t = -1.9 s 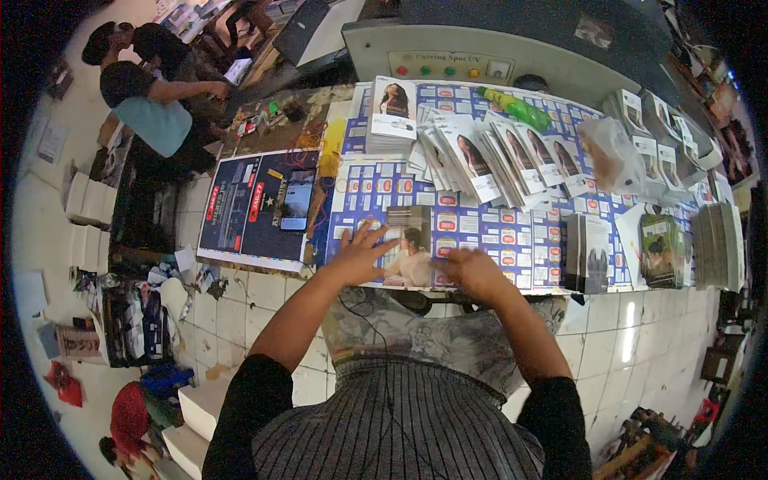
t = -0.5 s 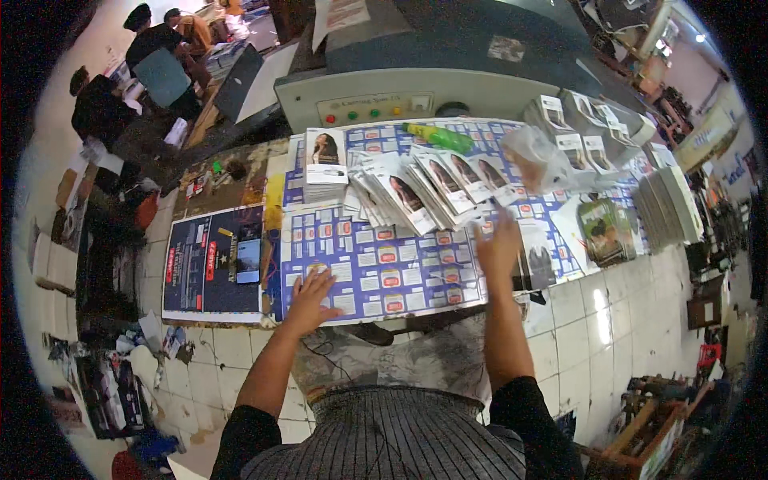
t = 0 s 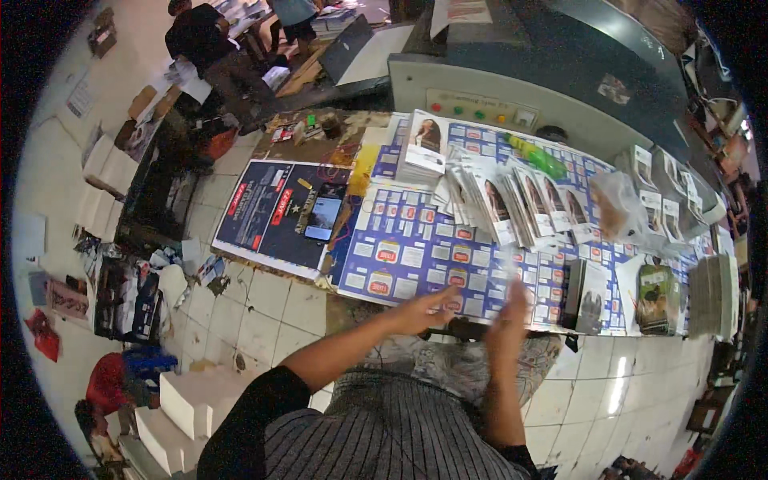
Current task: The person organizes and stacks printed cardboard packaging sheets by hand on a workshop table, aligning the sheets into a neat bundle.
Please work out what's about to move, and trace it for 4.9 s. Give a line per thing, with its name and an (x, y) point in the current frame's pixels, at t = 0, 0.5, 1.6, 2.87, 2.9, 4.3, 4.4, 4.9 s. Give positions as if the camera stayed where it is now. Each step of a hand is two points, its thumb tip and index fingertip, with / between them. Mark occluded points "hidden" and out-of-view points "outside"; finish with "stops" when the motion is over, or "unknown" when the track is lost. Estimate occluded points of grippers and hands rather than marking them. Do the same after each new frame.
printed cardboard packaging sleeve: (509, 274) (420, 275) (443, 269) (418, 263) stops
left hand: (446, 307)/(452, 286) (410, 285)/(421, 282) (432, 298)/(435, 267) (397, 285)/(402, 255) (397, 286)/(402, 255) (397, 289)/(403, 258) stops
right hand: (499, 308)/(508, 283) (430, 300)/(454, 272) (472, 276)/(463, 275) (409, 287)/(417, 260) (409, 287)/(417, 260) (415, 280)/(422, 254) stops

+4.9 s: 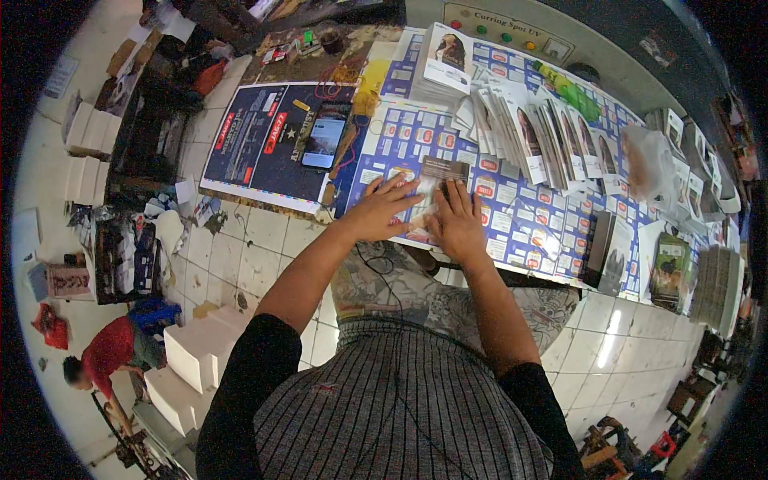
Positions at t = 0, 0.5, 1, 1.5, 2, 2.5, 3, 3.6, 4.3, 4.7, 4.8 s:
printed cardboard packaging sleeve: (438, 196) (439, 202) (436, 202) (437, 202) (437, 202) (438, 200) (439, 195) (534, 138) (534, 145) stops
printed cardboard packaging sleeve: (617, 256) (617, 256) (617, 256) (617, 256) (617, 256) (617, 256) (617, 256) (617, 256) (509, 207) (438, 218) (432, 217)
left hand: (409, 224)/(420, 193) (412, 230)/(422, 193) (412, 234)/(433, 196) (415, 237)/(434, 196) (414, 237)/(434, 196) (413, 230)/(426, 194) (409, 229)/(419, 194) (413, 231)/(419, 196) (462, 245)/(465, 224) (421, 226)/(430, 223) (415, 223)/(424, 221)
right hand: (431, 214)/(439, 186) (496, 220)/(514, 197) (480, 240)/(489, 215) (487, 184)/(492, 160) (490, 195)/(498, 172) (489, 248)/(490, 225) (441, 213)/(449, 205) (520, 151)/(532, 137) (508, 256)/(520, 227) (456, 238)/(482, 206) (448, 240)/(473, 208)

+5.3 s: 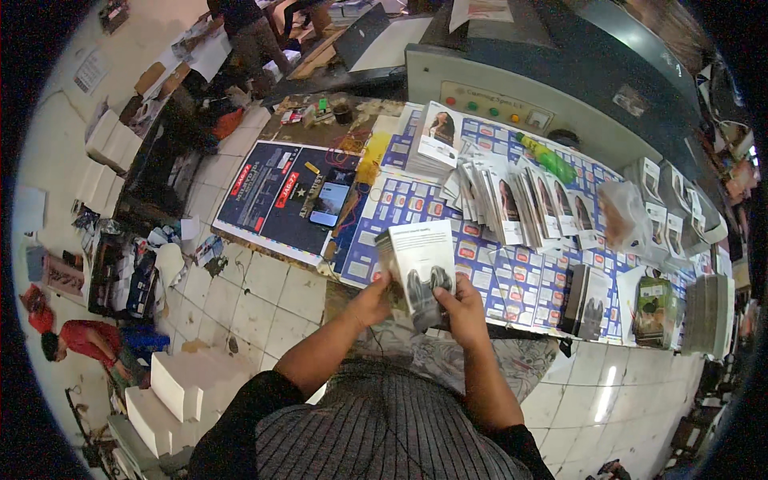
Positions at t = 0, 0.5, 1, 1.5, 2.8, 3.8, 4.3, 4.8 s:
printed cardboard packaging sleeve: (421, 270) (443, 267) (429, 263) stops
left hand: (385, 264)/(414, 264) (424, 264)/(430, 242) (421, 288)/(432, 254) (397, 269)/(403, 248) (401, 288)/(406, 246) (396, 288)/(403, 248) (396, 291)/(413, 252) (399, 287)/(410, 251)
right hand: (438, 287)/(439, 278) (467, 280)/(476, 272) (438, 281)/(445, 258) (421, 282)/(424, 254) (421, 284)/(428, 255) (455, 284)/(457, 261) (463, 257)/(459, 238) (467, 282)/(481, 258)

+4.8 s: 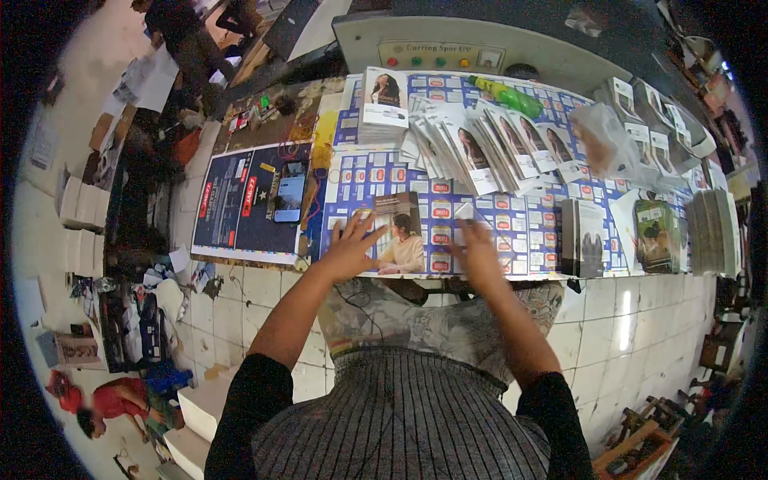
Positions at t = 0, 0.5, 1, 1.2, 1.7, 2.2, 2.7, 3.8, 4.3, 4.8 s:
printed cardboard packaging sleeve: (400, 234) (469, 154) (477, 164) stops
printed cardboard packaging sleeve: (590, 239) (590, 239) (590, 239) (592, 236) (427, 228) (388, 233) (410, 238) (386, 232) stops
left hand: (381, 264)/(384, 225) (381, 267)/(378, 223) (383, 267)/(378, 225) (381, 267)/(376, 223) (417, 254)/(420, 243) (356, 243)/(381, 235) (375, 241)/(365, 222) (369, 245)/(372, 222) (378, 260)/(375, 221) (377, 262)/(375, 222)
right hand: (448, 243)/(458, 214) (455, 199)/(454, 178) (486, 179)/(508, 159) (560, 221)/(586, 214) (417, 270)/(427, 239) (399, 266)/(405, 244) (439, 239)/(444, 229) (393, 251)/(396, 217) stops

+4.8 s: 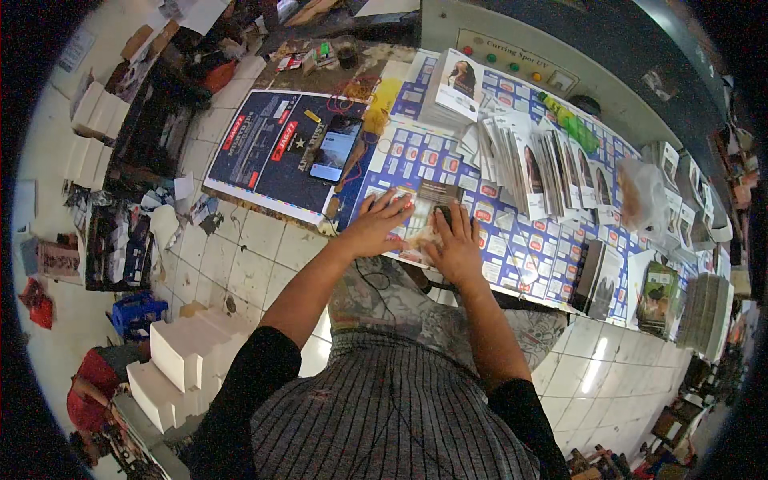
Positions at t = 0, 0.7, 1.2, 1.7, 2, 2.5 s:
right hand: (426, 241)/(439, 207) (427, 234)/(442, 206) (508, 256)/(526, 241) (511, 254)/(529, 238) (482, 260)/(496, 235) (481, 210)/(486, 180)

